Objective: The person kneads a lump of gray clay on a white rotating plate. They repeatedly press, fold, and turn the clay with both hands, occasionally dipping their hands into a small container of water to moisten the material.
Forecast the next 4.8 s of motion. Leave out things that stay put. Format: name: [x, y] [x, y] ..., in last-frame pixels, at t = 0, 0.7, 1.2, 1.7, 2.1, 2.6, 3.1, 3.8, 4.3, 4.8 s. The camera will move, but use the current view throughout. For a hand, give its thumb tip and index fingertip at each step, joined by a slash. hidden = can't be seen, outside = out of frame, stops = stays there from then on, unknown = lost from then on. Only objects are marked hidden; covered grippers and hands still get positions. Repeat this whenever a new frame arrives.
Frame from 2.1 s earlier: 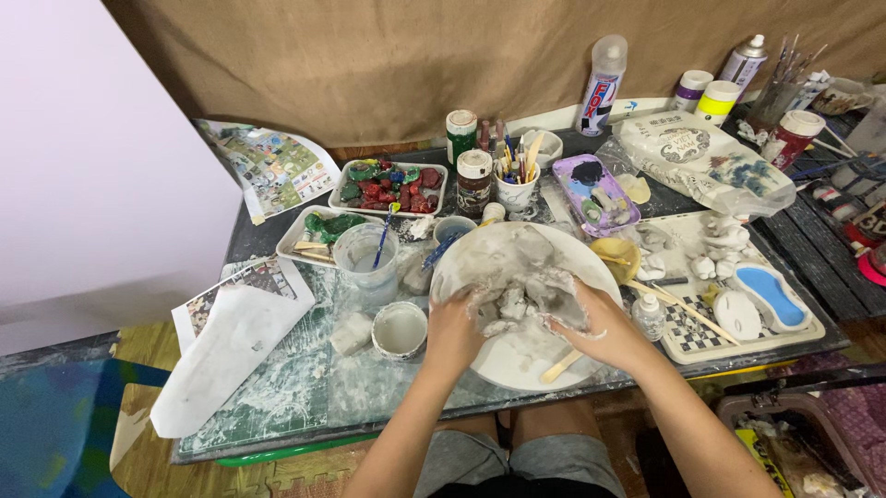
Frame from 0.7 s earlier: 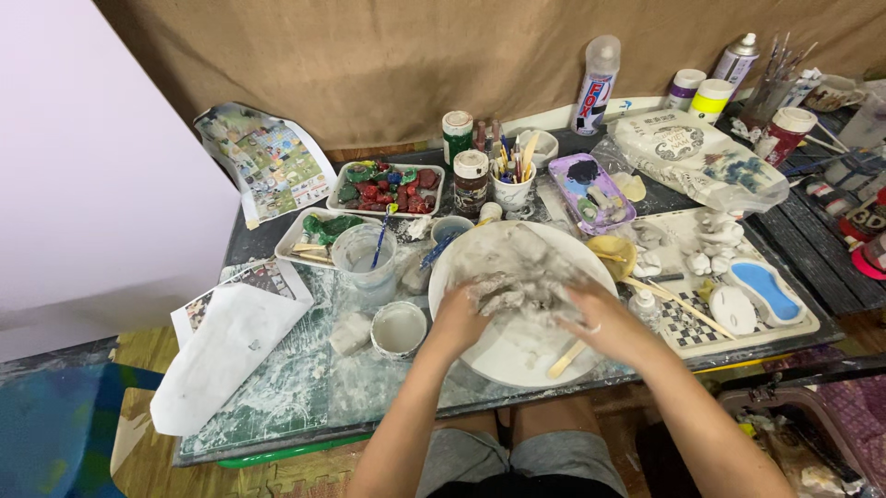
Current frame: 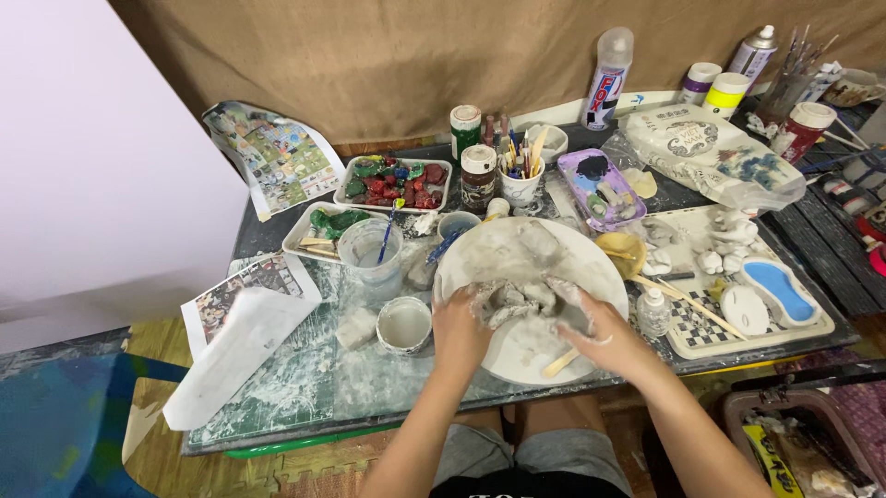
lump of gray clay: [519, 297] [517, 300] [518, 286] [510, 305] [490, 303] [497, 303] [471, 287] [486, 293] [501, 304] [508, 301]
left hand: [509, 312]/[496, 287] [499, 298]/[488, 279] [496, 274]/[507, 262] [486, 266]/[469, 235] [448, 280]/[451, 258] [447, 280]/[433, 248] [460, 284]/[429, 262] [459, 274]/[455, 241] [472, 276]/[462, 246] [439, 283]/[436, 246]
right hand: [557, 323]/[555, 281] [544, 324]/[547, 276] [539, 257]/[527, 242] [503, 279]/[494, 248] [474, 292]/[468, 270] [475, 254]/[470, 231] [465, 284]/[466, 260] [491, 289]/[500, 248] [490, 273]/[481, 244] [511, 333]/[506, 292]

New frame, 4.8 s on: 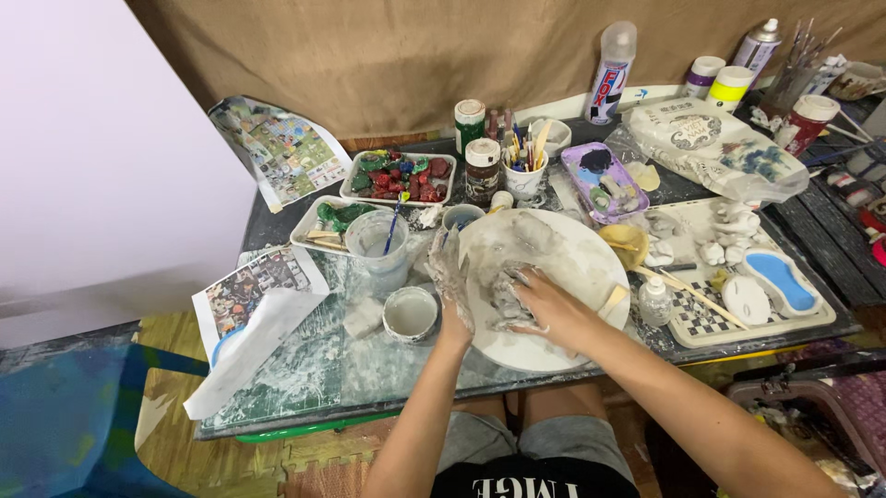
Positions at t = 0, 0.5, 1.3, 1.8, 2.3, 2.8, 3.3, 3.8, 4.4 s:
lump of gray clay: [514, 293] [535, 292] [519, 288] [476, 275] [474, 277] [475, 279] [467, 277] [472, 275] [478, 279]
left hand: [445, 274]/[442, 238] [517, 322]/[509, 274] [539, 318]/[514, 237] [462, 292]/[455, 258] [465, 305]/[441, 269] [468, 301]/[448, 268] [450, 286]/[461, 264] [474, 297]/[456, 271] [465, 281]/[467, 273]
right hand: [517, 325]/[511, 284] [544, 322]/[541, 260] [597, 261]/[569, 243] [469, 278]/[470, 247] [466, 268]/[469, 239] [472, 265]/[476, 241] [462, 268]/[458, 239] [476, 280]/[470, 248] [492, 284]/[476, 257]

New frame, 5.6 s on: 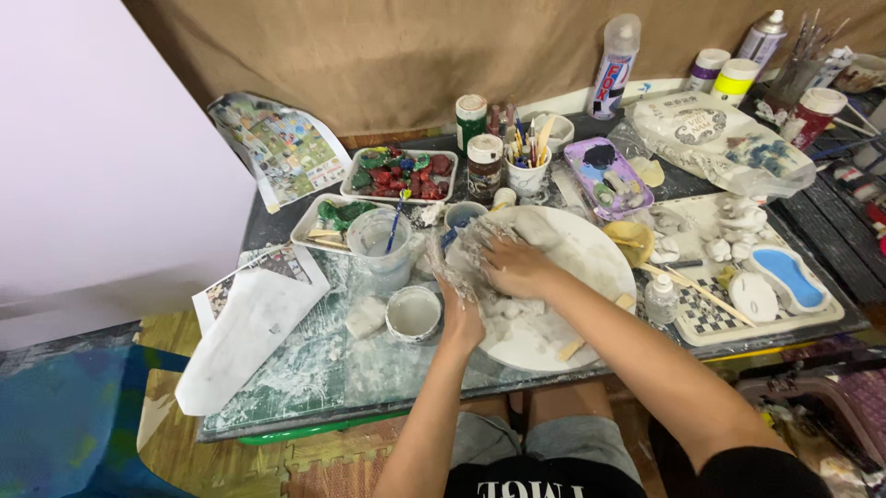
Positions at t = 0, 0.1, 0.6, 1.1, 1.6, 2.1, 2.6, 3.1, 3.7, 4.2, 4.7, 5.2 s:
lump of gray clay: [479, 270] [477, 265] [482, 264] [525, 277] [550, 276] [540, 264] [560, 278] [538, 279] [541, 278] [530, 279] [528, 273] [534, 271]
left hand: [472, 280]/[452, 250] [475, 281]/[457, 248] [467, 276]/[450, 246] [552, 325]/[507, 241] [548, 303]/[539, 246] [536, 294]/[526, 249] [536, 304]/[530, 258] [492, 294]/[487, 263] [485, 258]/[489, 244] [510, 278]/[500, 252] [494, 287]/[479, 257] [497, 267]/[486, 242]
right hand: [481, 262]/[472, 239] [480, 256]/[471, 236] [493, 267]/[487, 239] [537, 211]/[519, 186] [573, 226]/[590, 205] [551, 252]/[563, 228] [629, 218]/[603, 208] [547, 295]/[540, 272] [548, 282]/[547, 259] [534, 291]/[538, 259] [519, 277]/[520, 250] [524, 268]/[523, 247]

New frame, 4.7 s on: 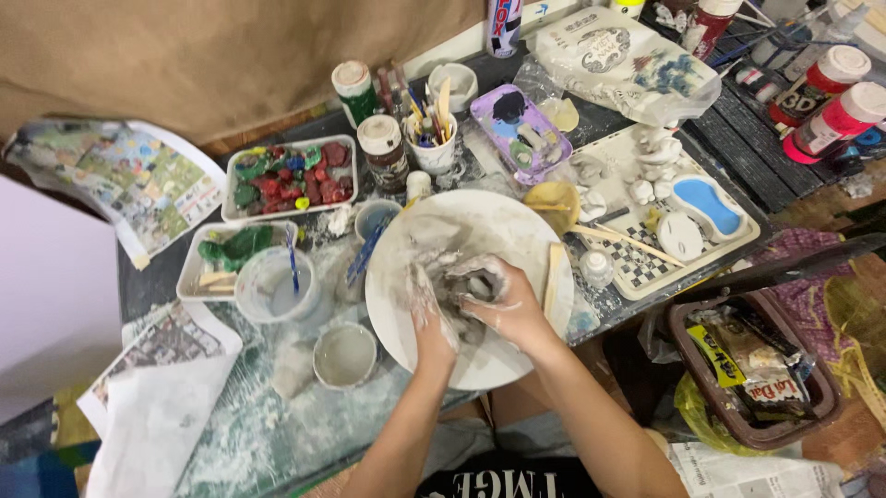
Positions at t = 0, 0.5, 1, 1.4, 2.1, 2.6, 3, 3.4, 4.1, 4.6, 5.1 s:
lump of gray clay: [472, 286] [479, 282] [489, 270] [468, 275] [464, 281] [479, 280] [474, 265] [487, 267] [485, 275] [464, 282] [467, 277]
left hand: [440, 300]/[420, 268] [441, 275]/[427, 247] [477, 297]/[461, 255] [415, 243]/[435, 211] [425, 271]/[422, 242] [430, 271]/[434, 236] [484, 273]/[469, 237] [482, 276]/[460, 241] [494, 280]/[460, 246] [460, 277]/[451, 250] [457, 282]/[457, 257]
right hand: [460, 300]/[459, 269] [465, 287]/[462, 264] [515, 258]/[497, 246] [484, 306]/[473, 280] [495, 285]/[507, 268] [504, 263]/[501, 251] [478, 279]/[486, 220] [513, 258]/[505, 220] [514, 259]/[492, 251] [475, 298]/[468, 261] [476, 285]/[481, 248]

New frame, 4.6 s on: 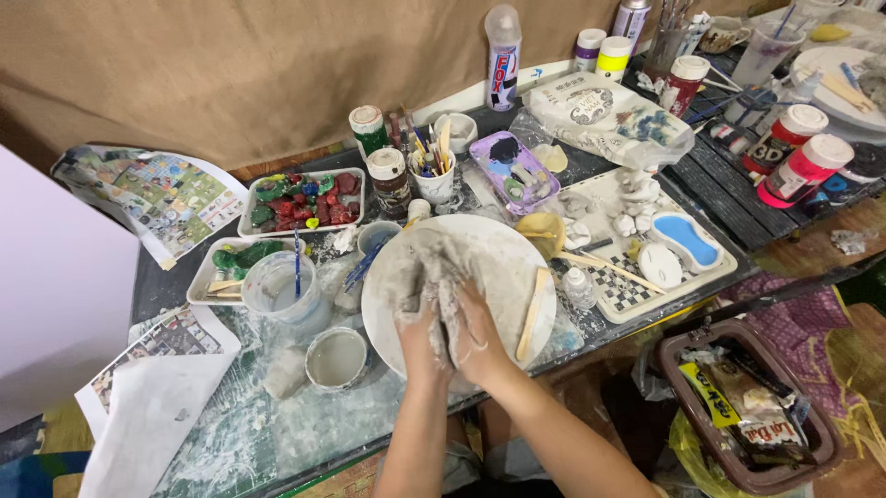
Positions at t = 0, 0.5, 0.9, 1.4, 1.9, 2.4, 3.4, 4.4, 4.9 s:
lump of gray clay: [435, 293] [439, 290] [438, 285] [483, 284] [452, 283] [421, 298] [471, 287] [462, 316] [483, 306]
left hand: [432, 289]/[423, 267] [430, 296]/[430, 273] [429, 293]/[427, 269] [431, 297]/[391, 261] [466, 291]/[443, 254] [400, 280]/[413, 268] [465, 299]/[452, 262] [441, 298]/[427, 280] [464, 313]/[421, 279]
right hand: [445, 306]/[436, 272] [448, 296]/[449, 261] [450, 287]/[457, 244] [501, 252]/[492, 263] [465, 298]/[469, 268] [472, 283]/[474, 238] [491, 256]/[466, 255] [483, 283]/[463, 265] [497, 257]/[490, 283]

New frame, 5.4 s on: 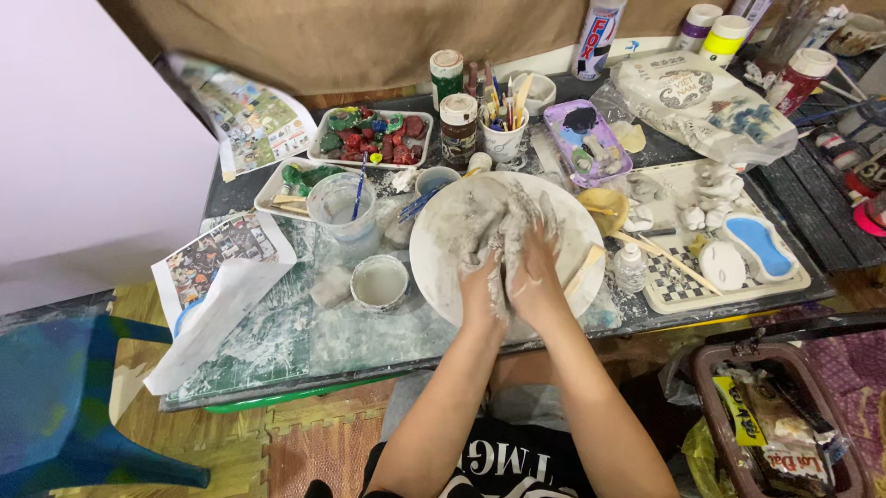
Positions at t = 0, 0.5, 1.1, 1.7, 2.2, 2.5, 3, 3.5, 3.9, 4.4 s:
lump of gray clay: [504, 238] [501, 232] [517, 249] [527, 248] [481, 249] [523, 255] [501, 244] [489, 236] [526, 235] [562, 239]
left hand: [499, 248]/[490, 227] [493, 231]/[484, 211] [510, 233]/[493, 200] [500, 258]/[489, 219] [453, 226]/[479, 207] [512, 221]/[501, 175] [521, 232]/[508, 210] [504, 239]/[487, 216] [523, 264]/[510, 201] [499, 298]/[491, 243]
right hand: [512, 247]/[523, 214] [507, 244]/[519, 201] [537, 222]/[521, 198] [561, 207]/[524, 201] [497, 267]/[491, 228] [544, 230]/[526, 213] [536, 230]/[514, 206] [541, 221]/[511, 204] [550, 214]/[531, 207] [585, 200]/[579, 222]

